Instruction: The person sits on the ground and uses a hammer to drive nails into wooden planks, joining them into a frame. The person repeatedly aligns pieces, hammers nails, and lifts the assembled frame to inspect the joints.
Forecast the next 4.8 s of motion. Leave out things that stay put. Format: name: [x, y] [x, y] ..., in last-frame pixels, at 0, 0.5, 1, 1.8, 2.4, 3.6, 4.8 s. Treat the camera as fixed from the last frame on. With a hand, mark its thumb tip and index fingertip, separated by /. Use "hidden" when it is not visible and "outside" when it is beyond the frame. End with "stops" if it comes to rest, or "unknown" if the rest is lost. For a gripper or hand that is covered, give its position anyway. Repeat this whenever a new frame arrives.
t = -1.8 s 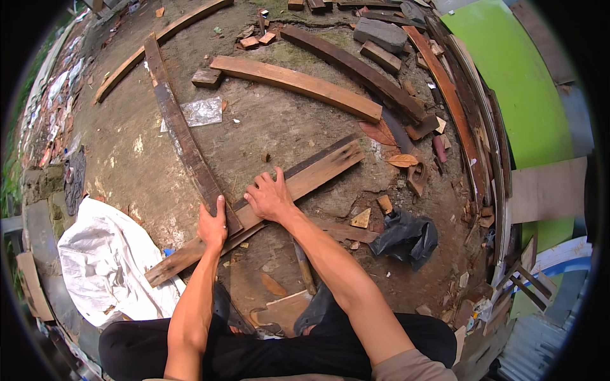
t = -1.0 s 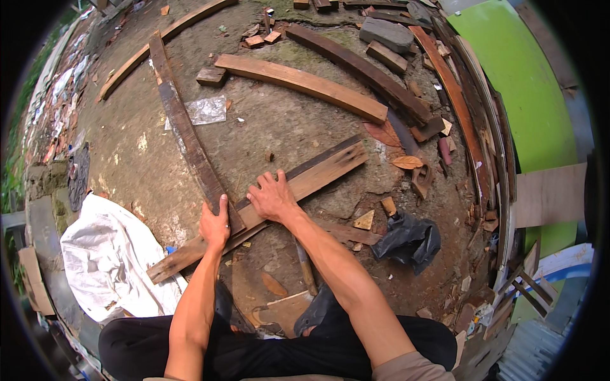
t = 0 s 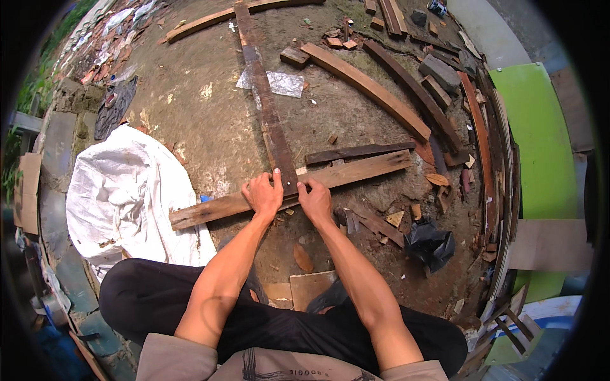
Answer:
light brown plank with nail holes: [293, 188] [292, 187] [293, 187] [289, 188] [290, 188] [287, 191] [313, 184]
left hand: [278, 171]/[271, 178] [282, 171]/[274, 179] [284, 171]/[274, 178] [291, 204]/[275, 176] [290, 203]/[277, 177] [286, 206]/[284, 168] [292, 162]/[259, 159]
right hand: [301, 183]/[305, 185] [301, 180]/[304, 183] [302, 180]/[306, 182] [305, 193]/[304, 175] [304, 193]/[300, 175] [334, 236]/[361, 232] [300, 202]/[300, 172]

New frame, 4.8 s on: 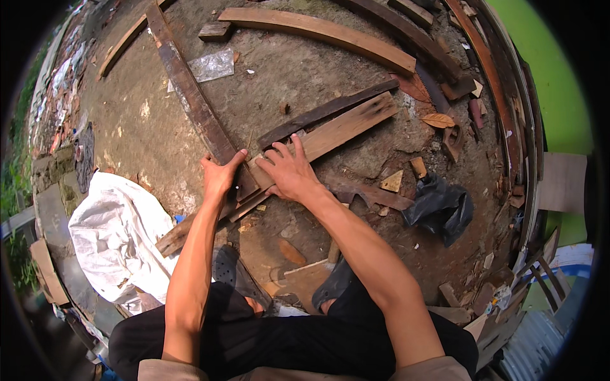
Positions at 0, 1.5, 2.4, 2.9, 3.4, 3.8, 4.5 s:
long dark wooden plank: [195, 103] [193, 98] [195, 99] [196, 97] [194, 94] [202, 94] [208, 92]
light brown plank with nail holes: [276, 168] hidden [271, 169] [268, 170] [263, 170] [262, 181] [262, 181]
claw hammer with wooden handle: [341, 233] [341, 233] [341, 233] [341, 233] [341, 233] [341, 233] [343, 217]
left hand: [244, 151]/[215, 158] [245, 151]/[221, 157] [248, 147]/[221, 159] [250, 146]/[220, 157] [242, 142]/[223, 152] [248, 142]/[231, 146] [245, 123]/[227, 128]

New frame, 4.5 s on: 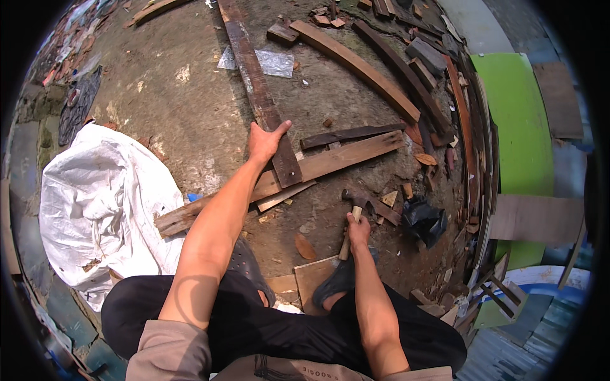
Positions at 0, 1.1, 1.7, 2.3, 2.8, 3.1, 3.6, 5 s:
claw hammer with wooden handle: [354, 219] [321, 189] [311, 196] [311, 200] [315, 204] [341, 184] [320, 199] [333, 190]
right hand: [347, 212]/[352, 215] [313, 191]/[315, 191] [301, 198]/[307, 211] [301, 201]/[307, 203] [300, 203]/[307, 201] [319, 179]/[317, 189] [310, 197]/[311, 200] [328, 173]/[332, 173]

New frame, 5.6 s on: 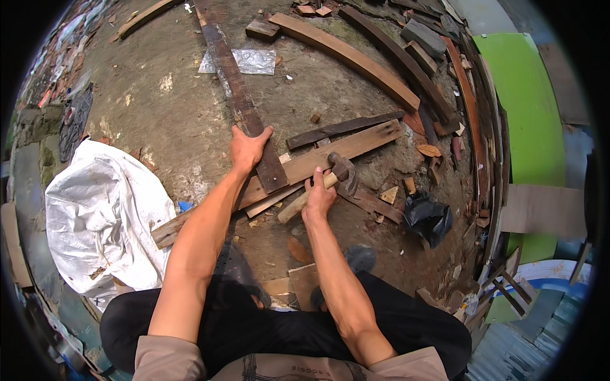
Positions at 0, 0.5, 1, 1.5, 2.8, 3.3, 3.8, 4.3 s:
claw hammer with wooden handle: [322, 185] [314, 204] [337, 220] [303, 199] [298, 203] [301, 181] [311, 199] [352, 232]
left hand: [272, 129]/[239, 129] [277, 125]/[246, 130] [278, 124]/[247, 128] stops
right hand: [318, 167]/[322, 168] [293, 199]/[299, 204] [294, 199]/[297, 209] [286, 200]/[292, 203] [288, 204]/[294, 208] [286, 187]/[292, 193] [295, 207]/[300, 217] [292, 198]/[298, 209]

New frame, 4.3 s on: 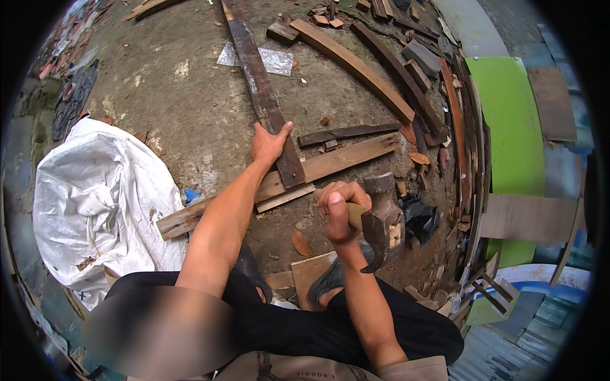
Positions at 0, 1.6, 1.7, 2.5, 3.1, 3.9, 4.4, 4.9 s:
light brown plank with nail holes: [281, 180] [281, 180] [281, 180] [281, 180] [281, 180] [281, 180] [290, 169] [289, 169]
claw hammer with wooden handle: [367, 219] [366, 216] [355, 219] [310, 197] [316, 197] [364, 220] [375, 217] [375, 217]
left hand: [292, 125]/[260, 125] [296, 128]/[267, 130] [296, 128]/[267, 130] [296, 127]/[265, 128] [295, 127]/[262, 127] [298, 142]/[256, 128] [279, 199]/[261, 166] [283, 194]/[263, 173]
right hand: [315, 187]/[318, 198] [329, 191]/[327, 204] [322, 196]/[321, 206] [299, 206]/[304, 212] [303, 203]/[306, 208] [358, 223]/[362, 216] [324, 178]/[337, 151] [297, 189]/[303, 158]

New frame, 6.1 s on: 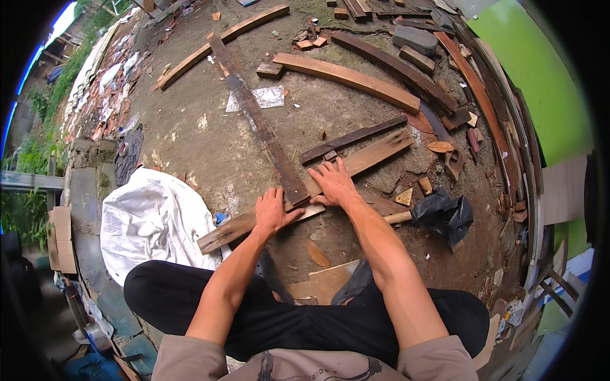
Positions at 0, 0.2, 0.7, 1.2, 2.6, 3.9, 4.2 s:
left hand: [302, 210]/[281, 190] [300, 211]/[283, 190] [294, 214]/[278, 194] [302, 213]/[285, 193] [307, 210]/[290, 188] [355, 200]/[347, 177] [367, 208]/[364, 190]
right hand: [312, 202]/[310, 168] [311, 204]/[305, 172] [306, 206]/[299, 177] [313, 203]/[306, 175] [320, 201]/[311, 172] [411, 183]/[413, 191] [458, 222]/[454, 226]

